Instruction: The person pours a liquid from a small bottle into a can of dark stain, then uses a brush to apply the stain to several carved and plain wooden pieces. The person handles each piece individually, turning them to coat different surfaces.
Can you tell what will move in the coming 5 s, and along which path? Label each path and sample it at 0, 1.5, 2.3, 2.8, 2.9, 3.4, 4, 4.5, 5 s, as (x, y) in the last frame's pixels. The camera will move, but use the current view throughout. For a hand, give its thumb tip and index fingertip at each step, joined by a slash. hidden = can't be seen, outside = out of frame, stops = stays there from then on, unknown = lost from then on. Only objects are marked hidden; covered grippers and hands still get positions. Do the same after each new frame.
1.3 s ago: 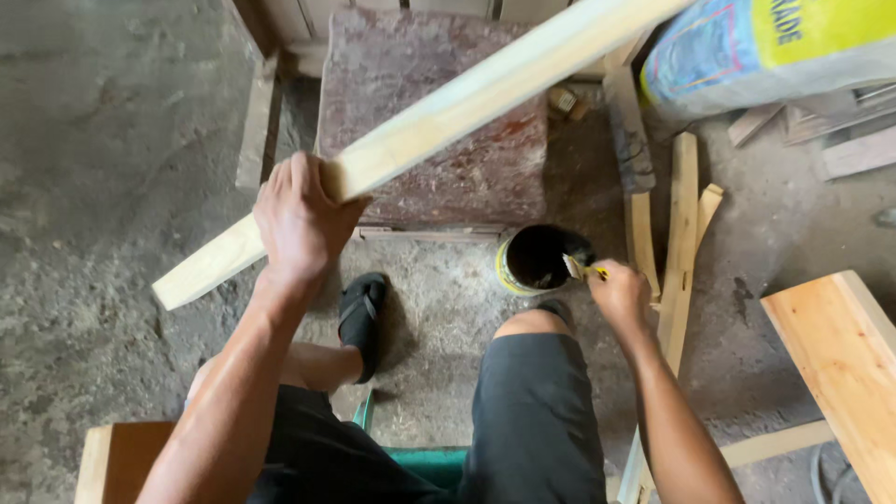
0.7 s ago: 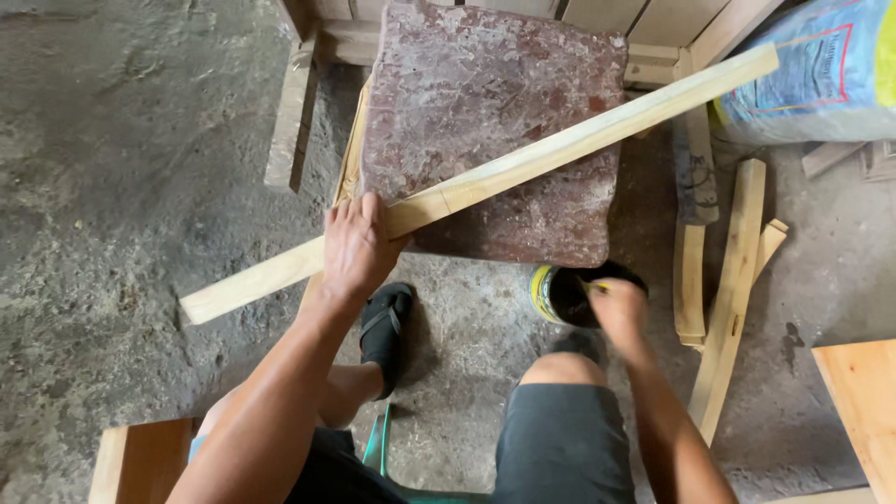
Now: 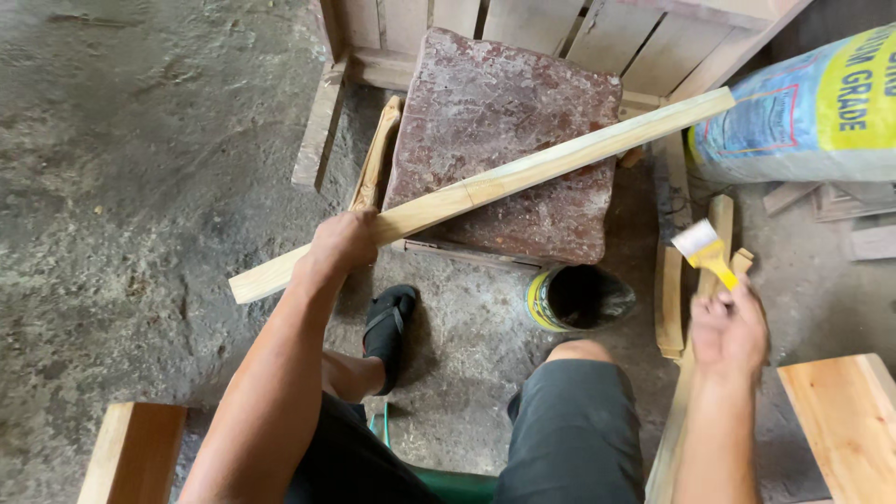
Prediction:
long curved wooden piece with slots: (490, 186) (475, 200) (484, 191) (491, 190) (496, 189) (490, 203) (485, 203) (516, 200) (532, 191)
yellow-handled paintbrush: (713, 259) (556, 200) (682, 175) (712, 193) (690, 199) (764, 211) (807, 186) (783, 163) (623, 283)
left hand: (362, 243)/(371, 227) (356, 238)/(364, 225) (350, 220)/(353, 196) (367, 215)/(366, 174) (378, 219)/(375, 174) (386, 227)/(389, 184) (385, 214)/(400, 180) (541, 219)/(551, 167) (533, 218)/(549, 168)
right hand: (741, 286)/(740, 277) (563, 210)/(556, 197) (677, 189)/(677, 175) (708, 194)/(717, 182) (691, 211)/(699, 200) (761, 216)/(766, 209) (802, 186)/(804, 180) (788, 153)/(795, 159) (626, 287)/(627, 277)

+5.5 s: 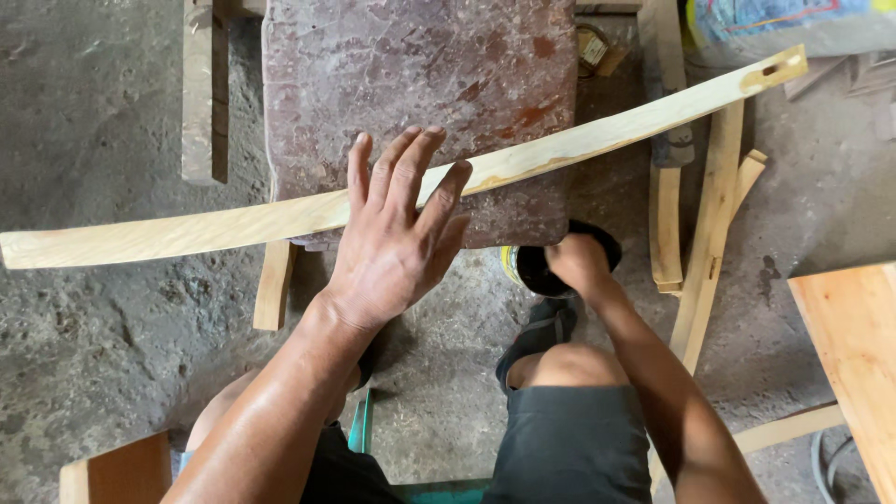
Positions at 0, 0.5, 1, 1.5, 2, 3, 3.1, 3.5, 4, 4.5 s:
long curved wooden piece with slots: (441, 181) (428, 206) (417, 209) (413, 206) (416, 202) (420, 201) (417, 198) (384, 218) (332, 247) (318, 252)
yellow-handled paintbrush: (654, 253) (709, 263) (616, 167) (662, 133) (767, 85) (810, 60) (814, 54) (789, 64) (569, 161) (491, 188)
left hand: (457, 224)/(462, 165) (478, 228)/(488, 167) (478, 221)/(489, 162) (481, 226)/(488, 171) (482, 224)/(486, 167) (483, 216)/(489, 156) (478, 213)/(487, 153) (413, 201)/(400, 143) (273, 195)/(207, 137) (276, 196)/(217, 135)
right hand: (550, 243)/(551, 240) (734, 275)/(734, 270) (624, 169)/(622, 160) (683, 134)/(681, 127) (782, 83)/(782, 74) (818, 63)/(814, 51) (833, 53)/(832, 41) (783, 41)/(800, 53) (575, 139)/(587, 144) (485, 171)/(487, 166)

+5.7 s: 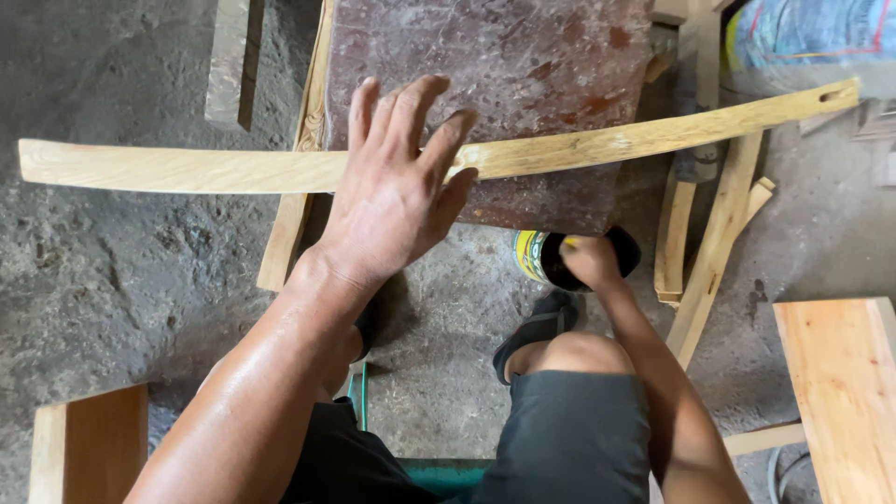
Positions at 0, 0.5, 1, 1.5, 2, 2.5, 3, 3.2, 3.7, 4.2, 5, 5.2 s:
long curved wooden piece with slots: (469, 161) (464, 163) (438, 168) (431, 173) (452, 160) (457, 158) (465, 149) (472, 144) (468, 141) (467, 153) (463, 159) (458, 156)
yellow-handled paintbrush: (570, 242) (720, 278) (439, 177) (485, 168) (457, 172) (443, 169) (478, 132) (546, 141) (424, 191) (497, 221) (619, 185) (591, 186)
left hand: (469, 174)/(469, 110) (344, 130)/(298, 60) (239, 119)/(162, 54) (203, 131)/(112, 70) (206, 133)/(148, 85) (274, 143)/(229, 95) (286, 181)/(289, 132) (295, 175)/(296, 137) (295, 163)/(296, 145) (281, 166)/(280, 144) (280, 163)/(270, 144) (276, 164)/(265, 140)
right hand: (570, 241)/(572, 231) (730, 292)/(734, 282) (449, 177)/(445, 162) (475, 158)/(471, 148) (476, 178)/(470, 162) (459, 172)/(450, 164) (489, 123)/(488, 116) (529, 131)/(531, 133) (438, 190)/(433, 197) (483, 232)/(478, 218) (597, 178)/(590, 166) (597, 191)/(591, 180)

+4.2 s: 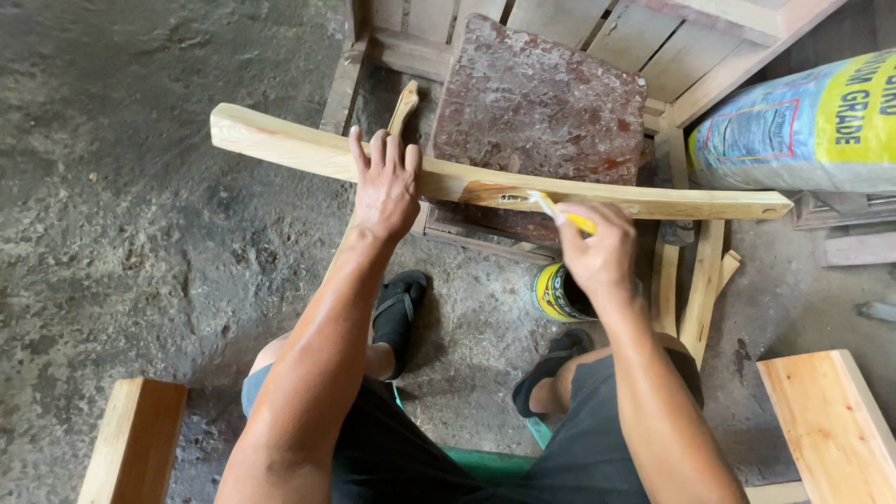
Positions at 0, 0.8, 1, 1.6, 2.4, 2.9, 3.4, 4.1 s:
yellow-handled paintbrush: (563, 213) (640, 201) (622, 200) (609, 216) (600, 192) (657, 269) (585, 289) (679, 327)
left hand: (402, 176)/(407, 160) (407, 172)/(404, 158) (405, 171)/(403, 154) (400, 179)/(402, 160) (389, 212)/(385, 182) (421, 172)/(399, 124) (426, 161)/(420, 128) (403, 153)/(378, 128)
right hand: (552, 221)/(550, 210) (625, 196)/(620, 189) (626, 203)/(622, 196) (628, 223)/(629, 211) (595, 197)/(594, 184) (660, 273)/(656, 263) (580, 293)/(587, 296) (691, 324)/(688, 322)

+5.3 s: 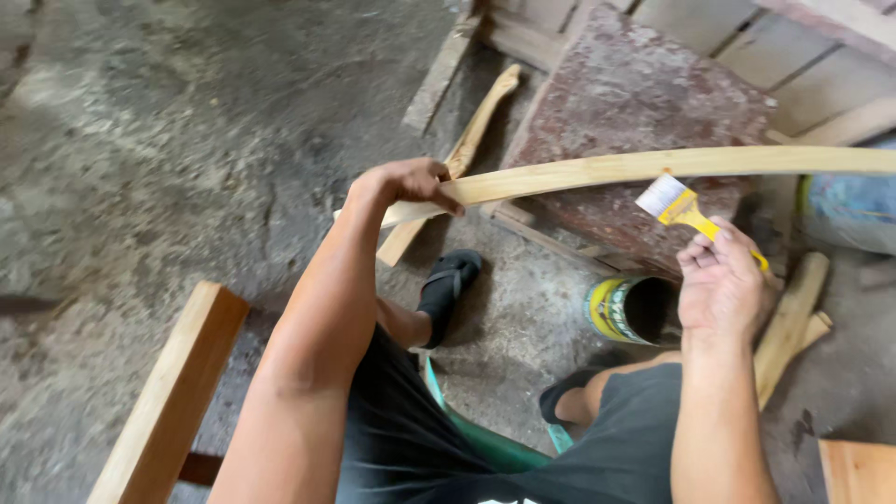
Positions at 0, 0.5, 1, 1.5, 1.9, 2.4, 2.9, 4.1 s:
long curved wooden piece with slots: (616, 168) (590, 173) (597, 184) (595, 191) (590, 190) (595, 190) (603, 192) (606, 189)
yellow-handled paintbrush: (697, 220) (787, 225) (719, 241) (730, 249) (680, 244) (712, 254) (792, 274) outside
left hand: (456, 216)/(446, 192) (462, 194)/(462, 146) (452, 157)/(465, 142) (466, 171)/(484, 135) (452, 152)/(477, 127) (462, 147)/(479, 129) (453, 141)/(463, 128) (524, 138)/(552, 94)
right hand: (725, 235)/(723, 222) (795, 238)/(805, 224) (713, 256)/(718, 237) (723, 264)/(731, 246) (671, 261)/(672, 249) (711, 277)/(710, 264) (784, 289)/(790, 274) outside

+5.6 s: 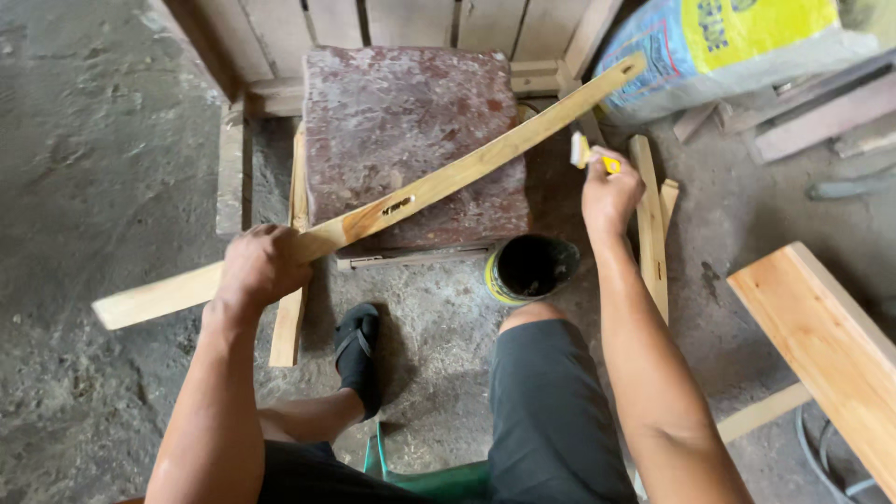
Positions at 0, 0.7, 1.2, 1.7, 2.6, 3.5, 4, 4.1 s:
long curved wooden piece with slots: (413, 197) (408, 194) (355, 219) (349, 226) (347, 228) (339, 229) (256, 251) (259, 243)
yellow-handled paintbrush: (595, 158) (406, 209) (387, 239) (375, 243) (387, 224) (518, 167) (515, 168) (504, 171)
left hand: (299, 266)/(294, 244) (302, 264)/(301, 248) (240, 273)/(238, 240) (277, 258)/(263, 220) (280, 249)/(271, 226) (216, 275)/(229, 261) (203, 403)/(193, 394) (228, 398)/(215, 391)
right hand: (586, 152)/(583, 142) (418, 221)/(410, 217) (394, 242)/(383, 237) (385, 246)/(376, 236) (392, 230)/(388, 227) (520, 161)/(515, 151) (525, 172)/(518, 161) (518, 180)/(509, 169)

